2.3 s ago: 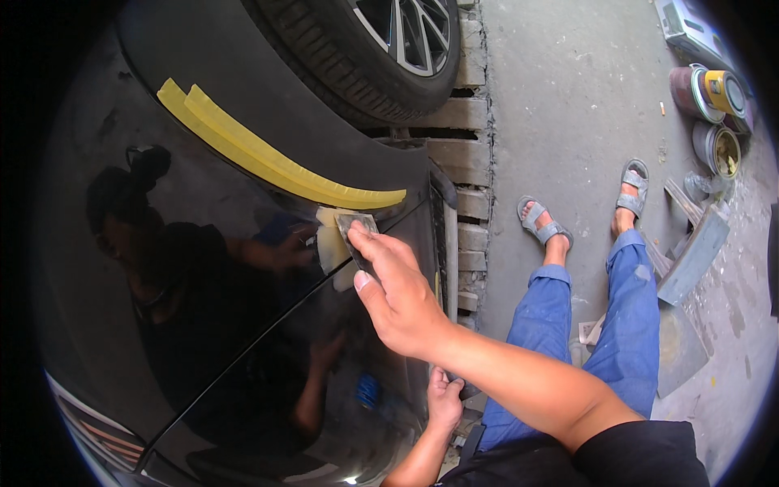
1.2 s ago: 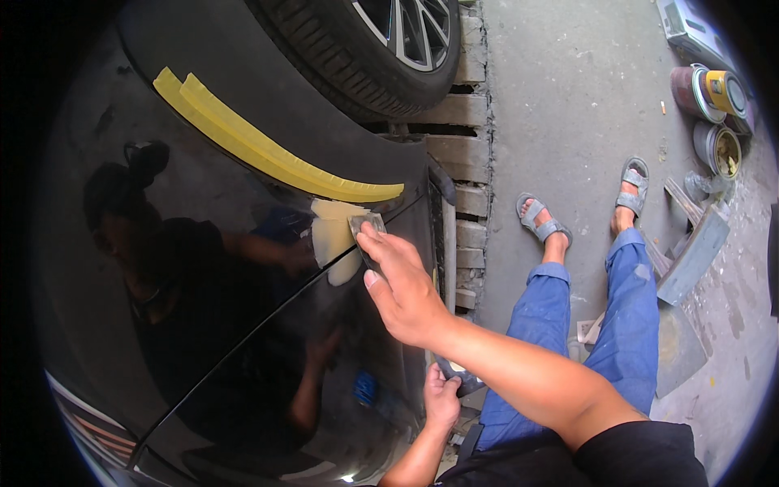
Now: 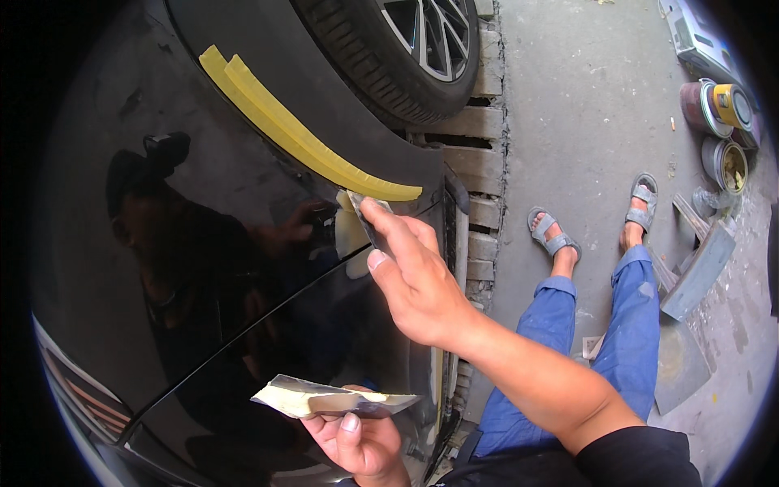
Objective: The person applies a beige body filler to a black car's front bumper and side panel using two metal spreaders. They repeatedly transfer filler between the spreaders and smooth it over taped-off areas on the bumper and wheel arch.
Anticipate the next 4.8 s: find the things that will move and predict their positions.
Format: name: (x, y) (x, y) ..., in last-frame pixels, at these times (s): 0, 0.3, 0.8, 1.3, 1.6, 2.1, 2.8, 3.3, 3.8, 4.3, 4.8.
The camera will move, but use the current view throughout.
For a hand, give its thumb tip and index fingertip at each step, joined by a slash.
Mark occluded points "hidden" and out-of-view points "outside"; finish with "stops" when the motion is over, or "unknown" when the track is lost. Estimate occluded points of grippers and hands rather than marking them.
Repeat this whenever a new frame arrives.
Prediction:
metal filler spreader: (371, 229) (358, 228) (414, 371) (383, 223) (381, 220) (380, 226) (414, 232) (424, 265) (395, 226) (381, 233) (383, 221)
metal filler spreader: (335, 399) (333, 402) (315, 367) (327, 379) (328, 377) (327, 379) (331, 376) (322, 369) (327, 375) stops
left hand: (351, 422)/(299, 382) (349, 427)/(297, 384) (340, 403)/(293, 352) (345, 410)/(290, 358) (343, 407)/(289, 358) (345, 408)/(293, 360) (346, 407)/(294, 357) (338, 401)/(285, 351) (343, 407)/(288, 359) stops
right hand: (376, 260)/(370, 207) (360, 270)/(354, 215) (453, 391)/(410, 353) (387, 256)/(386, 204) (387, 254)/(384, 200) (382, 259)/(382, 209) (413, 255)/(414, 216) (436, 304)/(426, 251) (397, 259)/(401, 212) (382, 272)/(382, 222) (388, 260)/(390, 209)

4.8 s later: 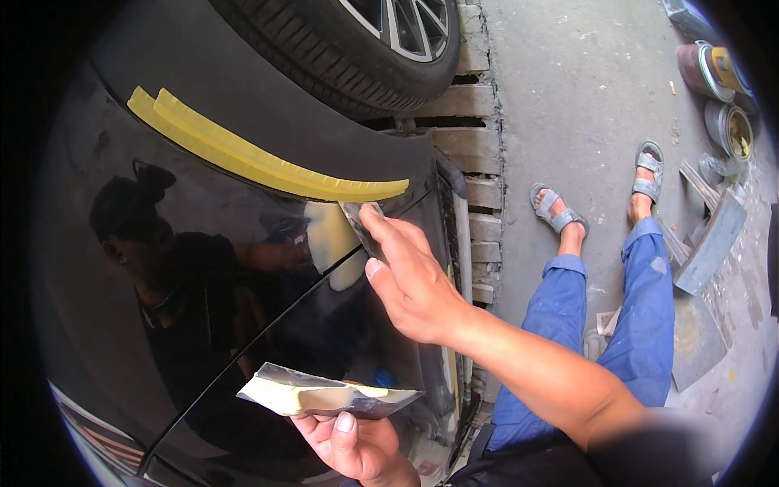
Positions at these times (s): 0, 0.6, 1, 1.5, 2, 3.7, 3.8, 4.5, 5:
metal filler spreader: (364, 229) (363, 259) (342, 235) (392, 338) (414, 306) (345, 244) (346, 250) (366, 274) (392, 258)
metal filler spreader: (329, 394) (323, 398) (324, 402) (324, 385) (317, 357) (305, 407) stops
left hand: (345, 425)/(289, 381) (341, 426)/(284, 384) (342, 430)/(286, 387) (334, 418)/(288, 370) (351, 398)/(297, 364) (336, 432)/(273, 412) (336, 432)/(273, 412) (329, 434)/(269, 399) (327, 434)/(269, 393)
right hand: (374, 270)/(369, 215) (374, 301)/(367, 244) (350, 285)/(345, 225) (440, 392)/(389, 329) (444, 359)/(415, 313) (352, 282)/(346, 227) (356, 284)/(350, 228) (382, 318)/(365, 255) (409, 306)/(389, 252)

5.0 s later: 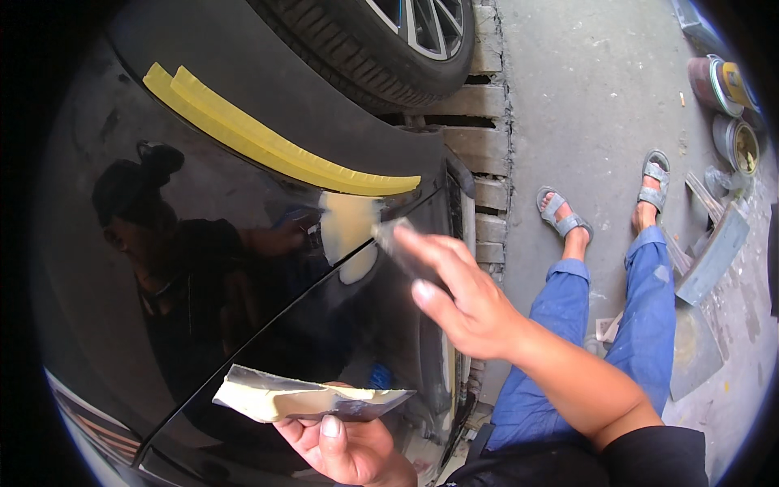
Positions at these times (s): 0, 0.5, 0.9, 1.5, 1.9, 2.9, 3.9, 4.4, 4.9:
metal filler spreader: (404, 253) (354, 226) (373, 249) (368, 220) (379, 226) (414, 399) (367, 248) (380, 308) (518, 344)
metal filler spreader: (310, 398) (316, 410) (315, 407) (318, 403) (321, 402) (324, 367) (323, 411) (322, 411) (385, 412)
left hand: (332, 429)/(273, 386) (337, 433)/(278, 397) (334, 432)/(274, 393) (340, 429)/(279, 389) (344, 426)/(282, 385) (353, 403)/(300, 359) (342, 431)/(284, 394) (342, 432)/(286, 394) (403, 446)/(357, 402)
right hand: (418, 302)/(402, 247) (360, 265)/(355, 207) (386, 289)/(380, 234) (383, 245)/(374, 200) (389, 251)/(383, 208) (463, 406)/(415, 364) (367, 290)/(367, 239) (400, 359)/(376, 307) (545, 373)/(519, 345)

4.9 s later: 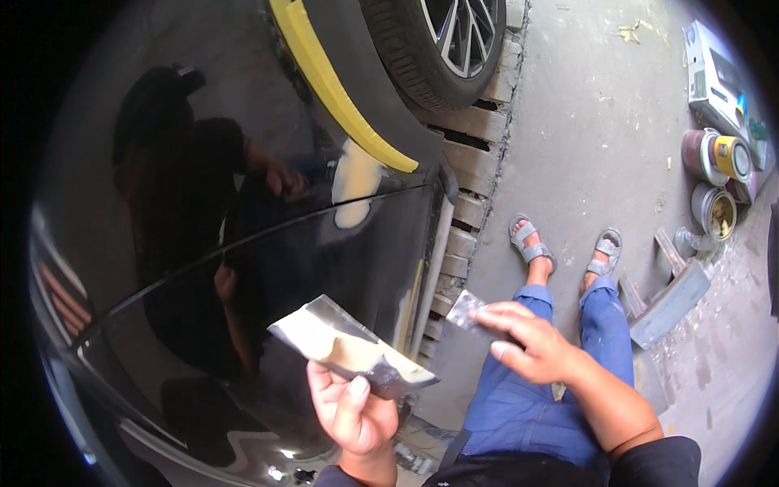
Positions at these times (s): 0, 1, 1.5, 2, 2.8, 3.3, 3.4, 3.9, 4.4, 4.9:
metal filler spreader: (478, 318) outside outside outside outside outside outside outside hidden hidden
metal filler spreader: (351, 348) outside outside outside outside outside outside outside outside hidden
left hand: (361, 387)/(325, 335) outside outside outside outside outside outside outside outside unknown
right hand: (499, 351)/(480, 318) outside/(539, 477) outside outside outside outside outside outside unknown

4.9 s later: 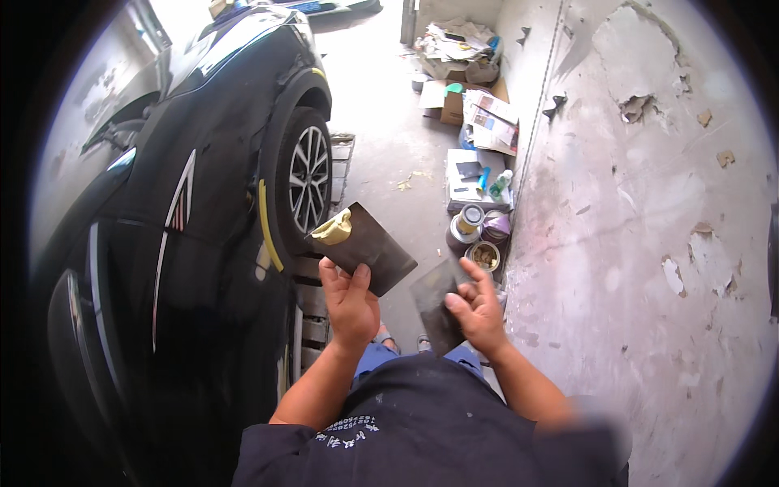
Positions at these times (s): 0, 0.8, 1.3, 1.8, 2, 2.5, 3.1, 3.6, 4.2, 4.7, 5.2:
metal filler spreader: (441, 304) (480, 237) (505, 246) (495, 255) (492, 254) (474, 244) (399, 228) (373, 200) (423, 215) (434, 153) (406, 149)
metal filler spreader: (363, 248) (461, 204) (460, 280) (411, 320) (403, 331) (408, 272) (363, 226) (359, 241) (348, 199) (379, 184) (378, 183)
left hand: (364, 269)/(347, 247) (455, 225)/(464, 204) (449, 277)/(457, 273) (405, 320)/(405, 317) (398, 331)/(399, 328) (411, 274)/(406, 265) (366, 227)/(355, 213) (352, 238)/(355, 221) (352, 201)/(336, 189) (381, 191)/(367, 179) (380, 183)/(360, 172)
right hand: (451, 299)/(464, 260) (489, 233)/(502, 209) (510, 245)/(520, 235) (499, 261)/(503, 246) (495, 260)/(496, 245) (478, 249)/(483, 231) (422, 251)/(402, 235) (363, 174)/(367, 146) (423, 207)/(415, 172) (436, 144)/(432, 116) (425, 163)/(418, 132)

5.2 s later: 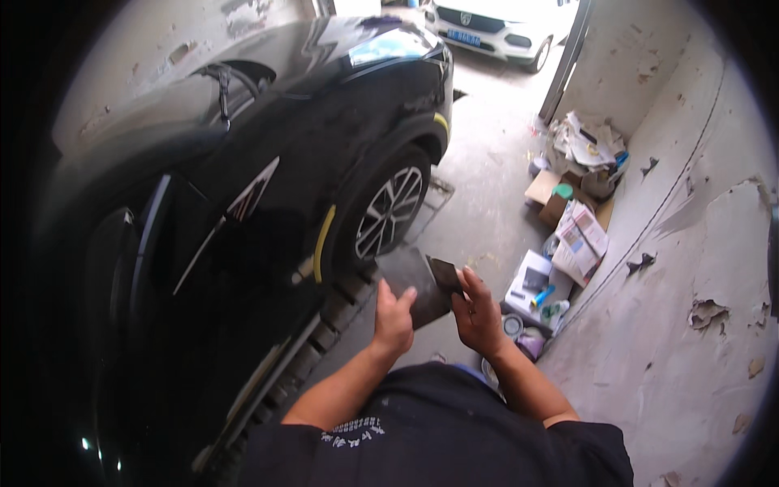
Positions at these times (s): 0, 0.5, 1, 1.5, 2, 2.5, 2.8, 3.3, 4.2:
metal filler spreader: (447, 278) (418, 306) (449, 331) (434, 334) (449, 316) (436, 337) (437, 347) (433, 347) (429, 337)
metal filler spreader: (413, 287) (378, 294) (386, 296) (370, 288) (371, 299) (395, 331) (402, 346) (396, 345) (388, 361)
left hand: (414, 289)/(404, 268) (383, 296)/(374, 277) (382, 296)/(386, 278) (373, 291)/(369, 275) (369, 299)/(371, 284) (400, 305)/(402, 293) (409, 320)/(411, 318) (405, 320)/(404, 324) (390, 336)/(393, 345)
right hand: (457, 297)/(465, 268) (438, 326)/(422, 308) (446, 320)/(450, 284) (440, 322)/(454, 287) (451, 305)/(465, 276) (431, 328)/(435, 289) (430, 339)/(422, 300) (426, 339)/(424, 303) (439, 327)/(439, 302)

